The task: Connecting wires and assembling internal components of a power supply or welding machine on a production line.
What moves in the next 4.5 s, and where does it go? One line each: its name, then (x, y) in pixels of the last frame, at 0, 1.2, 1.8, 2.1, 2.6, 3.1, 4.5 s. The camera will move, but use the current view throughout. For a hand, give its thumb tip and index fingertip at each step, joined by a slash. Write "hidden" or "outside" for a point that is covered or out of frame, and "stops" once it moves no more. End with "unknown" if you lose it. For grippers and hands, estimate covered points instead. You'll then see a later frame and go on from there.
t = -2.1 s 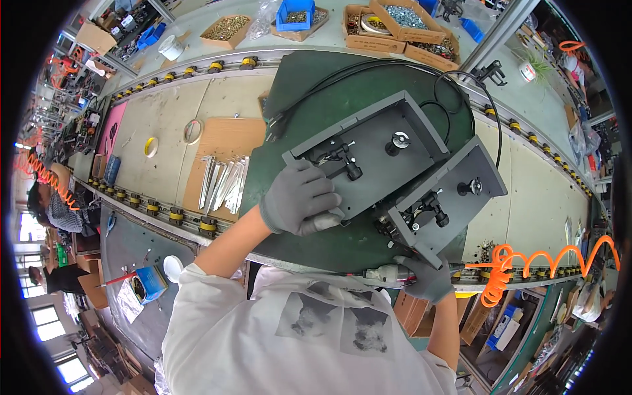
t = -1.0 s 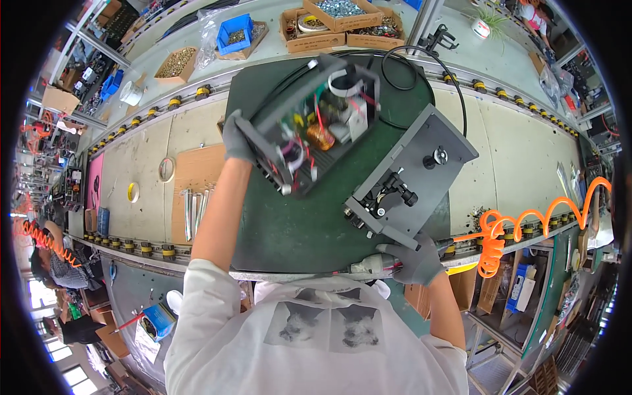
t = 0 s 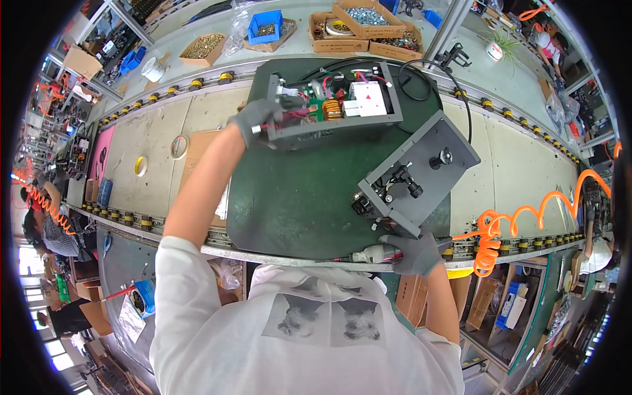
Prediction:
gray open welding machine chassis: (417, 176) (335, 173) (316, 179) (302, 170) (311, 211) (308, 217) (306, 216)
left hand: (280, 113)/(283, 108) (264, 160)/(286, 158) (239, 167)/(241, 164) (312, 218)/(303, 195) (313, 256)/(313, 250) (317, 264)/(316, 253) (324, 210)/(316, 202)
right hand: (392, 262)/(386, 241) (400, 264)/(390, 240) (400, 263)/(389, 241) (398, 253)/(389, 227) (375, 208)/(387, 198) (373, 208)/(354, 194) (352, 177)/(348, 145)

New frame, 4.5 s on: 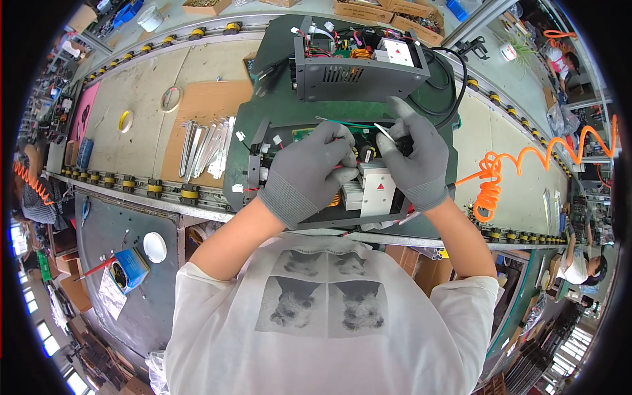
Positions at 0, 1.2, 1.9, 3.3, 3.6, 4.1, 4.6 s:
left hand: (351, 173)/(343, 164) (349, 174)/(361, 138) (355, 161)/(349, 149) (358, 174)/(357, 153) (360, 186)/(358, 160) (355, 191)/(357, 163) (354, 193)/(358, 159)
right hand: (386, 141)/(388, 108) (402, 189)/(391, 177) (369, 150)/(369, 143) (386, 135)/(390, 131) (388, 139)/(395, 138) (387, 144)/(395, 141) (388, 147)/(384, 131)

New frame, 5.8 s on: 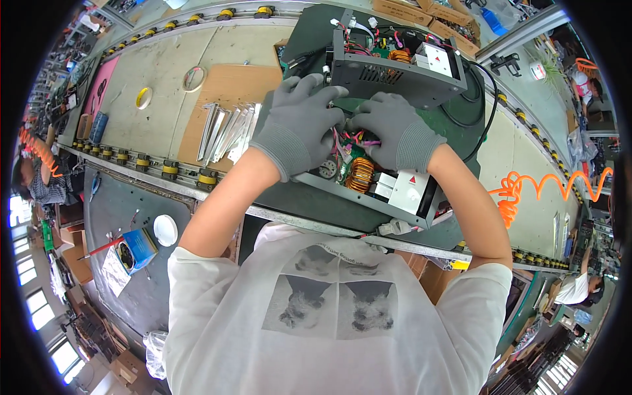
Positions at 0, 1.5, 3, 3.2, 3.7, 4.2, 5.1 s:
wire bundle with white connectors: (338, 138) (327, 141) (311, 132) (310, 133) (312, 134) (311, 131) (300, 127)
left hand: (325, 132)/(339, 119) (327, 154)/(325, 135) (310, 124)/(298, 116) (307, 125)/(295, 115) (311, 127)/(300, 119) (300, 118)/(304, 105) (276, 96)/(275, 77)
right hand: (374, 144)/(359, 128) (343, 142)/(341, 125) (335, 145)/(342, 142) (331, 143)/(340, 141) (330, 146)/(338, 143) (327, 142)/(331, 137) (332, 172)/(330, 167)

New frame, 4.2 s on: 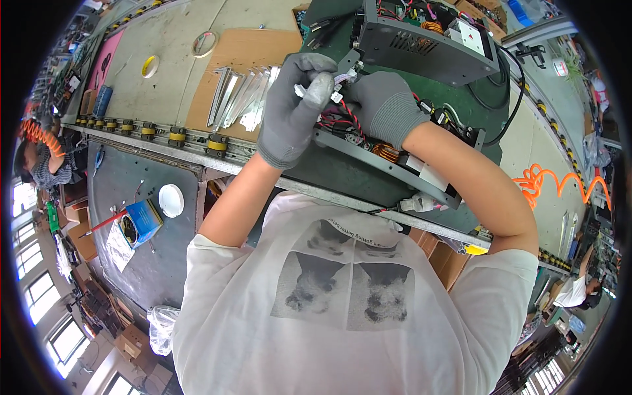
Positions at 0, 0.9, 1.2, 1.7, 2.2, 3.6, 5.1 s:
wire bundle with white connectors: (335, 95) (326, 89) (333, 87) (335, 102) (342, 97) (334, 97) (316, 90)
left hand: (328, 78)/(331, 65) (302, 52)/(298, 34) (300, 52)/(302, 38) (333, 110)/(337, 94) (345, 104)/(333, 92) (310, 71)/(306, 63) (280, 72)/(292, 67)
right hand: (350, 109)/(354, 104) (359, 140)/(355, 134) (353, 109)/(351, 118) (369, 136)/(373, 139) (356, 112)/(354, 96) (363, 112)/(369, 110) (337, 114)/(345, 109)

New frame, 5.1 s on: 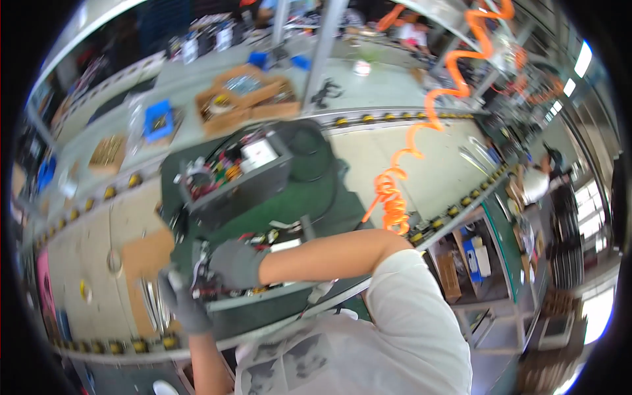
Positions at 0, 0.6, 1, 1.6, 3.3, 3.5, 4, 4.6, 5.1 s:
left hand: (171, 277)/(176, 268) (169, 272)/(177, 267) (169, 272)/(177, 270) (170, 272)/(177, 267) (202, 259)/(188, 253) (200, 270)/(193, 256) (204, 290)/(189, 270) (208, 284)/(199, 265) (190, 277)/(187, 267)
right hand: (223, 278)/(227, 271) (225, 278)/(226, 270) (228, 279)/(225, 270) (229, 280)/(229, 272) (221, 293)/(218, 281) (225, 280)/(219, 275) (268, 298)/(247, 295) (228, 280)/(224, 274) (220, 257)/(215, 259)

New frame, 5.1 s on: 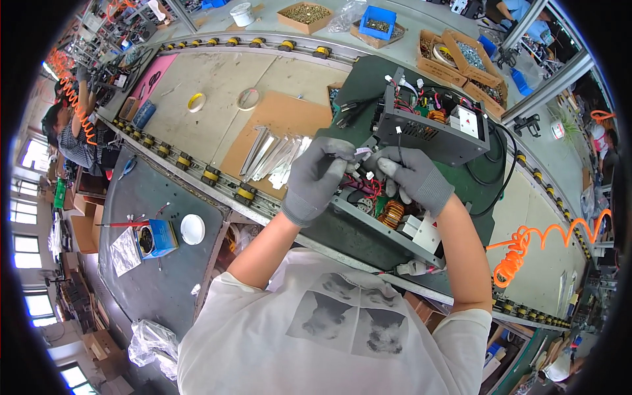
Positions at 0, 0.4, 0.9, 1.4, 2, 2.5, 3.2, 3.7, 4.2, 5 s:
wire bundle with white connectors: (362, 163) (363, 168) (363, 165) (363, 165) (362, 164) (366, 162) (387, 155) (401, 149) (392, 147) (375, 167)
left hand: (340, 161)/(347, 150) (348, 169)/(356, 162) (334, 166)/(342, 160) (338, 167)/(344, 160) (348, 162)/(354, 140) (359, 167)/(364, 139) (384, 155)/(381, 129) (392, 155)/(395, 143) (384, 151)/(381, 133) (365, 156)/(360, 131)
right hand: (379, 168)/(370, 166) (357, 191)/(356, 177) (385, 162)/(391, 159) (383, 159)/(389, 159) (380, 158)/(386, 156) (379, 155)/(381, 152) (399, 170)/(402, 169) (418, 145)/(410, 135) (409, 146)/(399, 133) (395, 170)/(394, 170)

